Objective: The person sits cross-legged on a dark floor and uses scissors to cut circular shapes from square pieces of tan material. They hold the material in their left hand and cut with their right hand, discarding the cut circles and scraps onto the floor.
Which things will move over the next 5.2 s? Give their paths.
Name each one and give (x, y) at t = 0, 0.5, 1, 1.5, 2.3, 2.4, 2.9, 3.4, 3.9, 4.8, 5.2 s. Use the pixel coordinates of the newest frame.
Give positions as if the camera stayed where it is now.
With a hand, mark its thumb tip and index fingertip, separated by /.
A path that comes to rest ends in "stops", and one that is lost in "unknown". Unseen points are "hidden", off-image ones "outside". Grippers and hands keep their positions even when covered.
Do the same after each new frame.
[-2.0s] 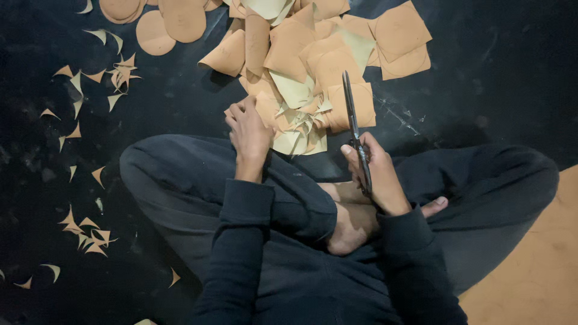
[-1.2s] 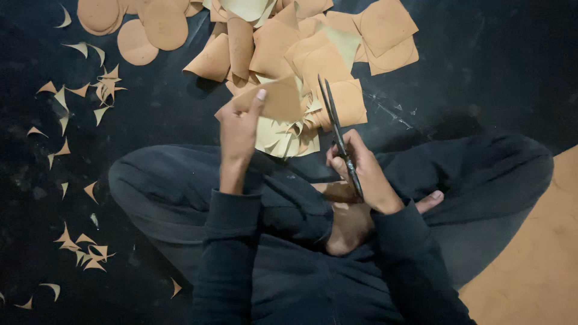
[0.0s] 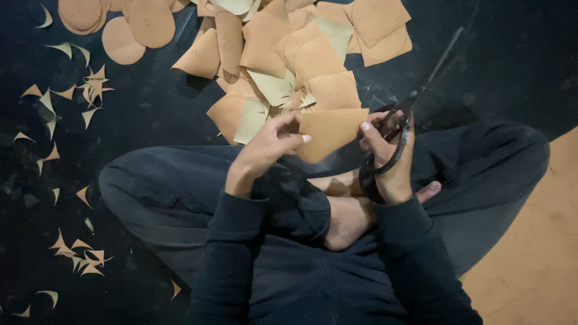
black metal scissors: (406, 107) (357, 121) (332, 143) (339, 133) (330, 141) (334, 138) (337, 134) (340, 131) (340, 130) (335, 133) (334, 133)
tan sheet with a traced circle: (329, 132) (275, 96) (288, 98) (295, 103) (285, 106) (290, 104) (298, 104) (299, 103) (297, 103) (285, 101) (282, 100)
left hand: (311, 137)/(311, 127) (274, 96)/(266, 82) (291, 99)/(274, 86) (305, 139)/(295, 106) (297, 117)/(290, 103) (303, 119)/(295, 101) (307, 119)/(300, 105) (308, 119)/(297, 102) (306, 118)/(297, 101) (280, 100)/(278, 92) (277, 97)/(275, 92)
right hand: (364, 121)/(377, 117) (351, 135)/(339, 128) (321, 155)/(317, 150) (331, 149)/(325, 146) (321, 154)/(324, 150) (325, 152)/(325, 150) (333, 147)/(321, 145) (334, 147)/(328, 136) (336, 142)/(332, 155) (332, 146)/(341, 155) (329, 149)/(340, 156)

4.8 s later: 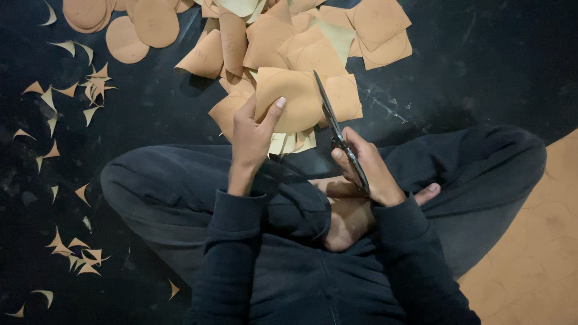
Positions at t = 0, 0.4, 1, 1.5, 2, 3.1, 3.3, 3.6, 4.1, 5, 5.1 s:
black metal scissors: (337, 134) (336, 134) (336, 136) (336, 138) (331, 145) (331, 145) (332, 144) (333, 142) (352, 114) (318, 143) (317, 144)
tan sheet with a traced circle: (289, 100) (286, 99) (282, 97) (278, 98) (269, 106) (268, 110) (272, 111) (270, 111) (306, 149) (268, 108) (271, 109)
left hand: (284, 100)/(282, 92) (282, 97)/(279, 91) (277, 98)/(269, 84) (273, 98)/(268, 86) (267, 101)/(265, 93) (268, 102)/(267, 97) (274, 106)/(271, 98) (274, 106)/(271, 97) (315, 151)/(317, 140) (251, 85)/(245, 84) (258, 84)/(250, 85)
right hand: (334, 146)/(342, 155) (332, 149)/(341, 156) (331, 150)/(344, 157) (330, 153)/(346, 159) (325, 159)/(343, 159) (326, 161)/(341, 161) (328, 160)/(341, 162) (329, 159)/(343, 161) (327, 148)/(345, 132) (320, 165)/(311, 144) (320, 167)/(311, 150)

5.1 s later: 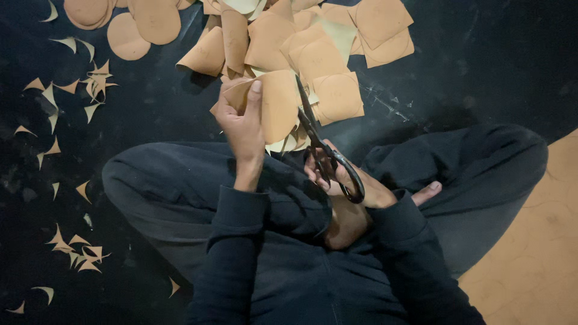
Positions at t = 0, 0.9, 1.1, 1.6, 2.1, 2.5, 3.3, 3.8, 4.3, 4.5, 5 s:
black metal scissors: (318, 142) (322, 136) (322, 136) (324, 135) (326, 137) (325, 143) (328, 147) stops
tan sheet with a traced circle: (272, 106) (282, 108) (282, 108) (279, 107) (275, 108) (267, 113) (265, 119) (264, 119) (267, 123) (267, 123) (268, 128)
left hand: (258, 80)/(251, 81) (271, 84)/(263, 84) (271, 84)/(263, 83) (269, 83)/(260, 82) (266, 82)/(257, 81) (264, 89)/(254, 82) (268, 97)/(261, 88) (267, 97)/(259, 88) (272, 103)/(267, 95) (272, 102)/(266, 95) (276, 110)/(273, 102)
right hand: (321, 164)/(311, 148) (327, 153)/(315, 162) (328, 154)/(319, 160) (327, 153)/(325, 161) (325, 155)/(332, 160) (323, 162)/(337, 159) (325, 170)/(337, 160) (326, 169)/(341, 161) stops

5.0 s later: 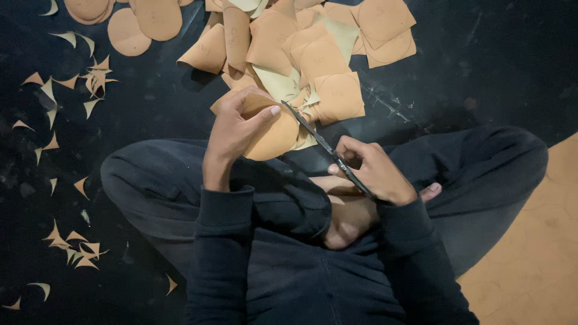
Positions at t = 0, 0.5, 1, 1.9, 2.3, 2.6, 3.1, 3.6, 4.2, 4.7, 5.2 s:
black metal scissors: (330, 151) (326, 152) (327, 152) (367, 109) (366, 79) (332, 88) (325, 100) (327, 131) (326, 134) (327, 133) (329, 137)
tan sheet with a traced circle: (270, 127) (264, 129) (269, 132) (316, 127) (308, 96) (259, 56) (270, 55) (279, 101) (280, 105) stops
left hand: (279, 109)/(276, 101) (273, 114)/(270, 108) (282, 117)/(278, 109) (316, 111)/(314, 99) (313, 84)/(304, 73) (248, 41)/(236, 38) (263, 35)/(258, 30) (276, 86)/(268, 81) (279, 92)/(269, 86) (277, 90)/(268, 87) (276, 90)/(267, 92)
right hand: (327, 169)/(342, 165) (325, 170)/(340, 166) (325, 168)/(340, 166) (334, 133)/(353, 128) (328, 104)/(348, 96) (315, 119)/(336, 116) (326, 133)/(328, 126) (324, 153)/(326, 150) (323, 151)/(325, 155) (325, 152)/(330, 158) (325, 153)/(331, 154)

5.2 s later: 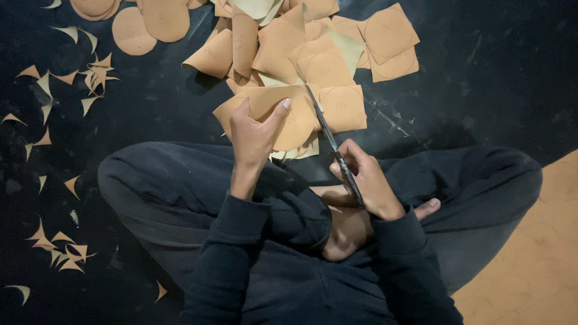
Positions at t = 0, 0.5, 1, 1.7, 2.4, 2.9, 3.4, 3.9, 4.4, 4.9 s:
black metal scissors: (334, 148) (334, 150) (332, 152) (335, 156) (334, 159) (335, 158) (351, 137) (362, 129) (329, 147) (329, 150)
tan sheet with a traced circle: (285, 116) (282, 120) (279, 123) (275, 127) (273, 130) (275, 134) (296, 150) (316, 145) (275, 114) (289, 121)
left hand: (286, 100)/(276, 101) (286, 103)/(275, 101) (283, 102)/(277, 102) (280, 109)/(274, 109) (282, 116)/(276, 112) (286, 121)/(279, 116) (310, 145)/(308, 129) (325, 124)/(323, 118) (266, 88)/(262, 81) (287, 97)/(283, 92)
right hand: (330, 163)/(335, 165) (330, 167)/(338, 165) (330, 170)/(344, 169) (332, 176)/(347, 171) (332, 178)/(348, 173) (333, 176)/(347, 172) (330, 159)/(345, 156) (336, 153)/(353, 146) (327, 167)/(325, 164) (326, 168)/(321, 170)

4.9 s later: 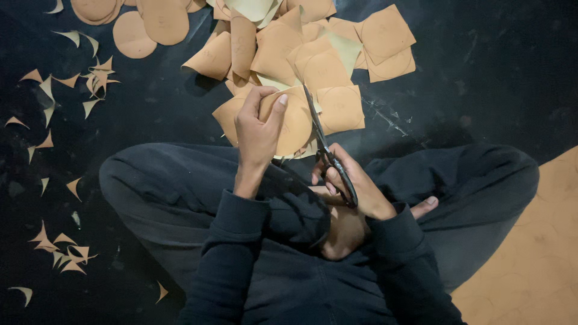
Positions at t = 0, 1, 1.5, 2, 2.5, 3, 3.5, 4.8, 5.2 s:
tan sheet with a traced circle: (285, 121) (276, 121) (276, 127) (276, 127) (270, 132) (266, 129) (266, 128) (266, 131) (265, 133)
left hand: (283, 97)/(279, 92) (278, 97)/(274, 90) (282, 104)/(279, 95) (282, 104)/(279, 97) (279, 108)/(277, 101) (274, 110)/(270, 102) (278, 103)/(272, 95) (278, 110)/(278, 104) (275, 106)/(277, 103)
right hand: (321, 167)/(318, 168) (325, 166)/(330, 169) (321, 170)/(329, 167) (323, 170)/(329, 169) (325, 173)/(335, 172) (325, 173)/(339, 174) (324, 173)/(335, 171) (323, 172)/(333, 174) (324, 179)/(336, 177)

